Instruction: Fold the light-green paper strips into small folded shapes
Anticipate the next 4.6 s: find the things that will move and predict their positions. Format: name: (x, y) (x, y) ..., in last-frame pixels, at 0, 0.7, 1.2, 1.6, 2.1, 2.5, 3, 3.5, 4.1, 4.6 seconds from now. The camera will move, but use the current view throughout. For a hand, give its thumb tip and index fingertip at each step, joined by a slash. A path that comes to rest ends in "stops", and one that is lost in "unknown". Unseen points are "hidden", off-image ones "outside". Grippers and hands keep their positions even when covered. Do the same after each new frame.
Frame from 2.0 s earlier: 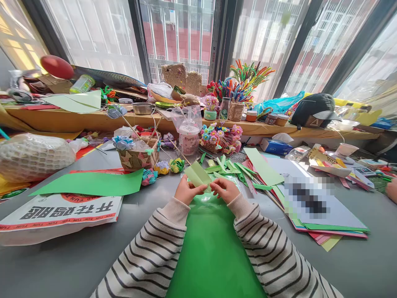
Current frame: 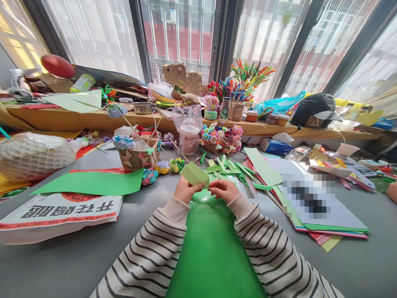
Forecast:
light-green folded paper: (195, 175) (207, 182) (207, 191) (210, 195) (211, 198) (210, 198) (209, 198) (209, 199) (209, 199) (211, 206)
left hand: (207, 183)/(199, 176) (213, 194)/(205, 178) (208, 184)/(207, 180) (209, 185)/(209, 184) (209, 185)/(209, 186) (207, 183)/(207, 185) (207, 183)/(206, 186) (208, 184)/(208, 187) (210, 187)/(211, 186) (213, 192)/(214, 192)
right hand: (209, 189)/(209, 187) (215, 178)/(215, 184) (212, 183)/(214, 187) (214, 182)/(214, 180) (215, 182)/(212, 181) (214, 185)/(208, 183) (213, 186)/(207, 185) (212, 183)/(215, 188) stops

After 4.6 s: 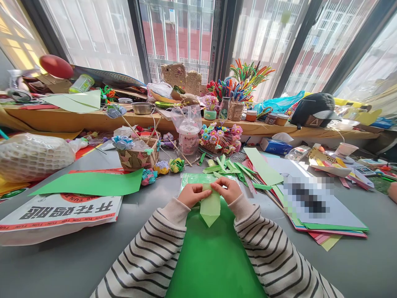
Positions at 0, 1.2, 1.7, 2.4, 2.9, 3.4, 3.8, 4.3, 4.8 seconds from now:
light-green folded paper: (210, 206) (207, 203) (206, 202) (206, 202) (210, 195) (203, 175) (205, 174) (202, 173) (208, 173)
left hand: (213, 193)/(213, 192) (208, 185)/(206, 186) (207, 185)/(205, 185) (207, 183)/(206, 185) (213, 193)/(210, 183) (209, 184)/(206, 184) (204, 181)/(202, 181) (203, 180)/(200, 180) (206, 184)/(202, 180)
right hand: (211, 184)/(214, 189) (210, 188)/(209, 190) (210, 188)/(209, 190) (210, 188)/(211, 190) (214, 182)/(215, 183) (212, 181)/(216, 185) (208, 189)/(207, 193) (213, 186)/(209, 181) (210, 188)/(207, 187)

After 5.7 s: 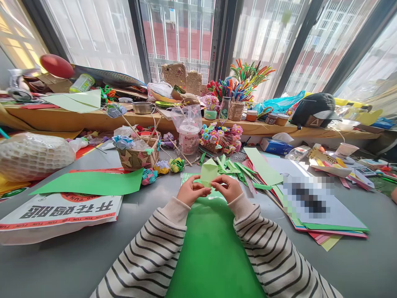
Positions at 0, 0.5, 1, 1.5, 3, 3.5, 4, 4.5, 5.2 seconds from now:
left hand: (212, 190)/(203, 178) (212, 189)/(203, 178) (211, 189)/(204, 178) (211, 188)/(203, 177) (211, 188)/(201, 178) (211, 188)/(200, 178) (212, 189)/(202, 178) (210, 186)/(202, 177) (205, 181)/(204, 179)
right hand: (212, 184)/(212, 184) (212, 183)/(211, 182) (210, 184)/(211, 187) (209, 185)/(210, 186) (214, 182)/(214, 183) (213, 181)/(214, 184) (214, 179)/(215, 185) (212, 181)/(212, 185) (222, 176)/(223, 175)

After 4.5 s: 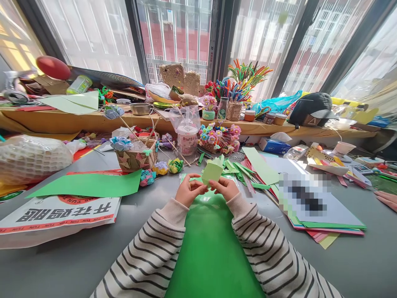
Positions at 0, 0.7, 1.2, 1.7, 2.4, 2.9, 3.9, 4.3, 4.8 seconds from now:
light-green folded paper: (212, 173) (210, 180) (210, 184) (210, 185) (208, 187) (208, 188) (207, 189) (208, 183) (208, 185)
left hand: (208, 187)/(200, 178) (203, 182)/(202, 180) (205, 182)/(204, 180) (205, 183)/(205, 180) (205, 182)/(205, 182) (206, 183)/(206, 183) (205, 184)/(204, 184) (202, 181)/(202, 180) (202, 182)/(202, 181)
right hand: (210, 181)/(211, 185) (220, 176)/(221, 175) (217, 180)/(215, 177) (216, 182)/(211, 176) (214, 182)/(209, 179) (214, 183)/(211, 182) (213, 183)/(210, 184) (217, 178)/(214, 178) (216, 179)/(214, 179)

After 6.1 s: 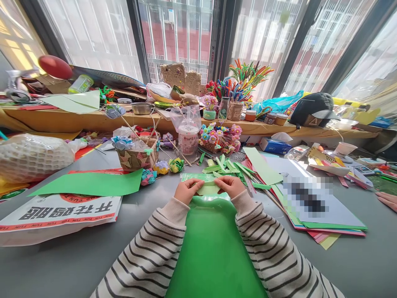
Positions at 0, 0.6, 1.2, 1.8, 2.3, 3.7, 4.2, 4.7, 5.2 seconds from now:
light-green folded paper: (209, 189) (209, 189) (209, 189) (208, 186) (208, 186) (202, 182) (201, 183) stops
left hand: (206, 182)/(205, 183) (207, 183)/(206, 184) (206, 183)/(205, 184) (203, 181)/(203, 182) (205, 182)/(204, 180) (203, 180)/(196, 174) (204, 181)/(194, 173) (206, 185)/(197, 174) (202, 180)/(192, 171)
right hand: (214, 181)/(214, 184) (213, 181)/(213, 186) (213, 182)/(214, 186) (215, 179)/(214, 183) (214, 183)/(212, 183) (211, 185)/(211, 187) (208, 187)/(210, 193) (206, 192)/(209, 197) (208, 188)/(210, 194)

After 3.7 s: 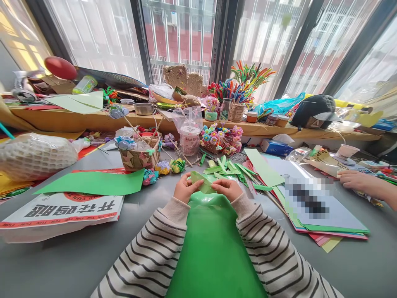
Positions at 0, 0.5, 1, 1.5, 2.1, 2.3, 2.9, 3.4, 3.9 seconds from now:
light-green folded paper: (203, 183) (202, 184) (201, 186) (199, 185) (206, 196) (205, 191) (209, 186) stops
left hand: (205, 181)/(197, 175) (206, 182)/(196, 173) (208, 186)/(198, 174) (204, 181)/(194, 172) (214, 195)/(206, 178) (213, 192)/(206, 178) (211, 187)/(207, 183) (208, 182)/(209, 183) (208, 183)/(208, 182)
right hand: (212, 186)/(212, 187) (209, 188)/(211, 194) (207, 192)/(211, 197) (209, 189)/(211, 195) (210, 188)/(211, 188) (212, 185)/(214, 187) (215, 183)/(214, 184) (215, 184)/(212, 181) (214, 184)/(212, 180)

